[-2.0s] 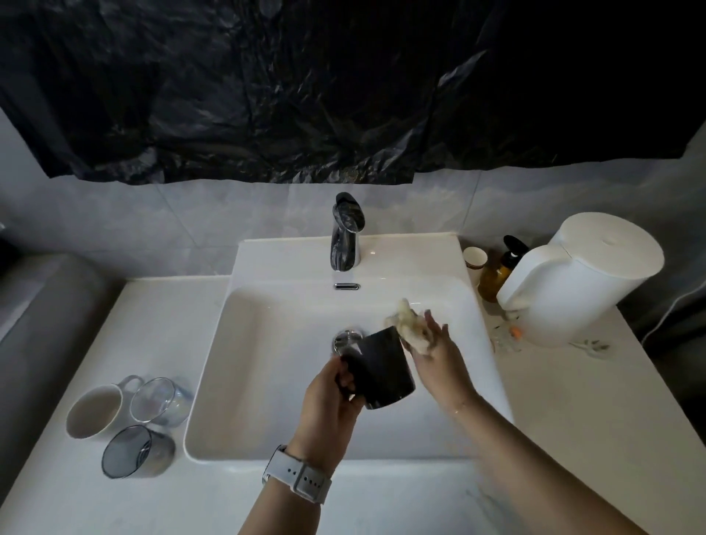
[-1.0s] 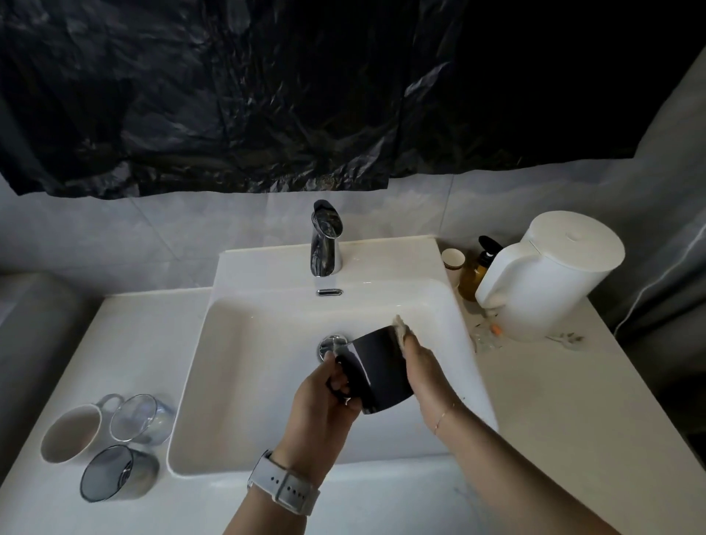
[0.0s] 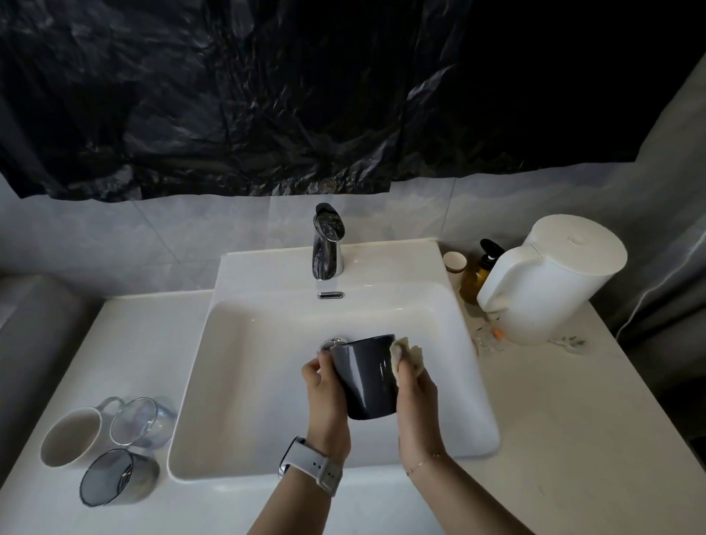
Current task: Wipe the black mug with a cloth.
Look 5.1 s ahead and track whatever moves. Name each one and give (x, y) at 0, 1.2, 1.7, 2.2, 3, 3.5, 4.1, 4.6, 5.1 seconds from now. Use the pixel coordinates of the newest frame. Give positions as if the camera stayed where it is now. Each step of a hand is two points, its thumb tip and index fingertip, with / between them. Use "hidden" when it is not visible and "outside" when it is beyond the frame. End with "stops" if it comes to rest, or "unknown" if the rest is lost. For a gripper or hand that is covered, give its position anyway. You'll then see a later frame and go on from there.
black mug: (365, 377) (348, 368) (350, 363) (322, 368) (338, 361) (342, 376) (352, 370) (347, 379) (348, 369)
cream cloth: (405, 355) (365, 321) (381, 325) (345, 365) (385, 338) (370, 337) (378, 357) (369, 389) (405, 361)
left hand: (322, 343)/(338, 357) (329, 340)/(363, 349) (330, 336)/(340, 333) (307, 335)/(354, 336) (320, 327)/(345, 328) (321, 340)/(360, 349) (335, 341)/(388, 355) (330, 351)/(378, 374) (324, 347)/(351, 344)
right hand: (395, 346)/(381, 351) (356, 315)/(345, 325) (367, 318)/(363, 322) (347, 377)/(335, 344) (369, 319)/(360, 333) (363, 331)/(355, 318) (370, 365)/(378, 320) (369, 397)/(350, 356) (405, 346)/(404, 332)

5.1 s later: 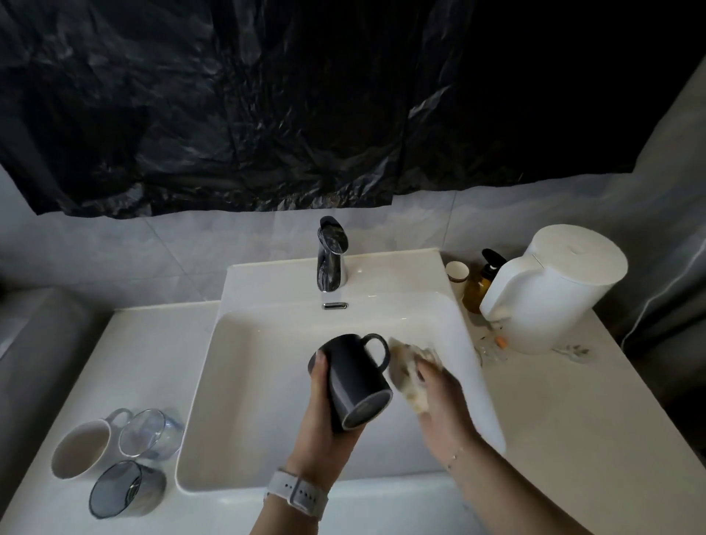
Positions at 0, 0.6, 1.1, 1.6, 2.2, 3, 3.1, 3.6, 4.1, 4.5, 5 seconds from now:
black mug: (353, 379) (345, 390) (346, 376) (343, 365) (369, 384) (353, 396) (357, 397) (339, 379) (369, 379) (406, 395) (368, 426)
cream cloth: (409, 372) (364, 389) (378, 374) (388, 371) (407, 376) (363, 377) (362, 376) (386, 382) (527, 390) (517, 457) (511, 481)
left hand: (329, 357)/(356, 355) (331, 357)/(367, 355) (330, 357)/(370, 346) (323, 341)/(354, 331) (391, 409)/(363, 335) (327, 341)/(350, 354) (329, 341)/(347, 356) (300, 365)/(326, 370) (344, 372)/(362, 369) (383, 386)/(399, 382) (335, 419)/(359, 417)
right hand: (409, 356)/(407, 343) (358, 390)/(350, 358) (372, 381)/(371, 343) (381, 379)/(371, 359) (390, 393)/(387, 398) (370, 381)/(347, 364) (360, 377)/(341, 365) (358, 357)/(364, 382) (533, 374)/(517, 378) (521, 462)/(515, 439) (495, 435)/(481, 408)

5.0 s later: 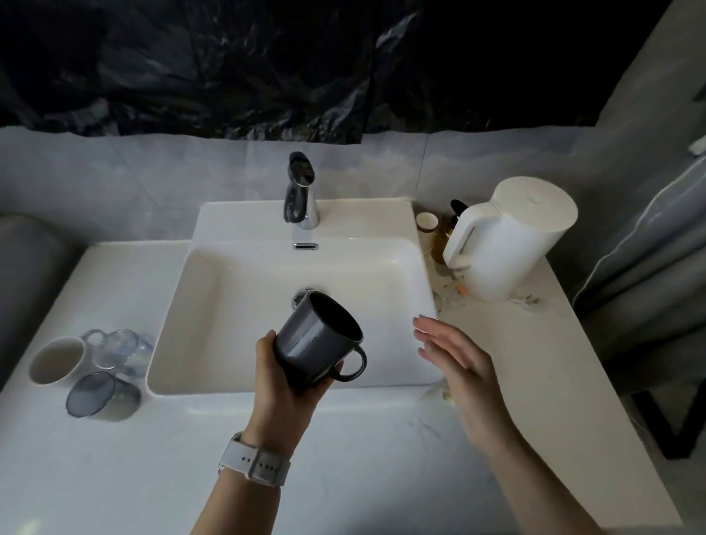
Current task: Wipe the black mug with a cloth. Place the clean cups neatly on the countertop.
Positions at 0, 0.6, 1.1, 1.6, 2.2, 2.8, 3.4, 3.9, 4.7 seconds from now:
black mug: (318, 339) (182, 384) (128, 384) (100, 326) (93, 306) (100, 360) (132, 268) (159, 266) (179, 253)
white mug: (62, 361) (62, 361) (62, 361) (56, 357) (84, 359) (76, 357) (112, 280) (122, 281) (141, 266)
left hand: (288, 331)/(310, 331) (126, 384)/(168, 374) (56, 400)/(101, 388) (44, 369)/(28, 338) (69, 380)/(74, 326) (68, 374)/(53, 332) (112, 290)/(93, 257) (101, 275)/(100, 271) (115, 281)/(121, 287)
right hand: (425, 346)/(417, 323) (198, 403)/(208, 413) (161, 388)/(186, 410) (111, 335)/(120, 360) (97, 318)/(88, 339) (105, 377)/(85, 401) (136, 277)/(127, 290) (162, 273)/(155, 282) (171, 272)/(168, 274)

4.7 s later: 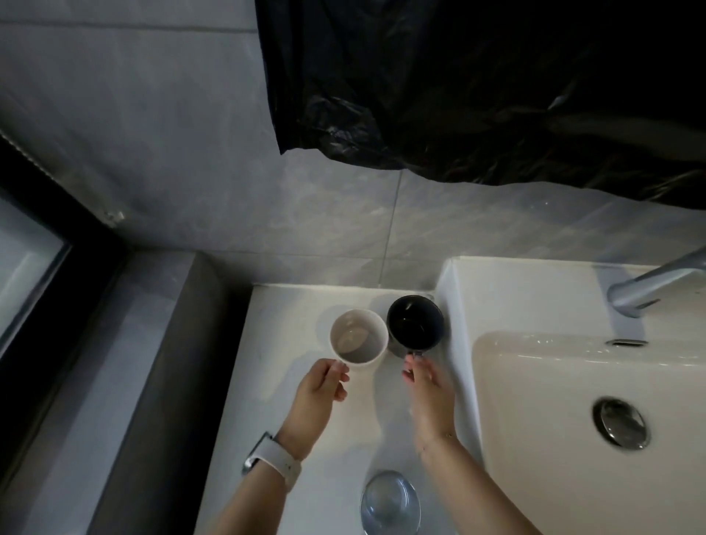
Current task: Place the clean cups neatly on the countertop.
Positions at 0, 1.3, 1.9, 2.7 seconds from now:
black mug: (415, 325) (419, 302) stops
white mug: (359, 338) (367, 294) stops
clear glass: (390, 504) (390, 504) (390, 504) (312, 321)
smoky gray glass: (390, 534) (390, 534) outside (267, 318)
left hand: (336, 365)/(346, 376) outside outside (280, 338)/(243, 304)
right hand: (413, 358)/(405, 358) outside/(433, 524) outside/(421, 485) (303, 362)/(327, 327)

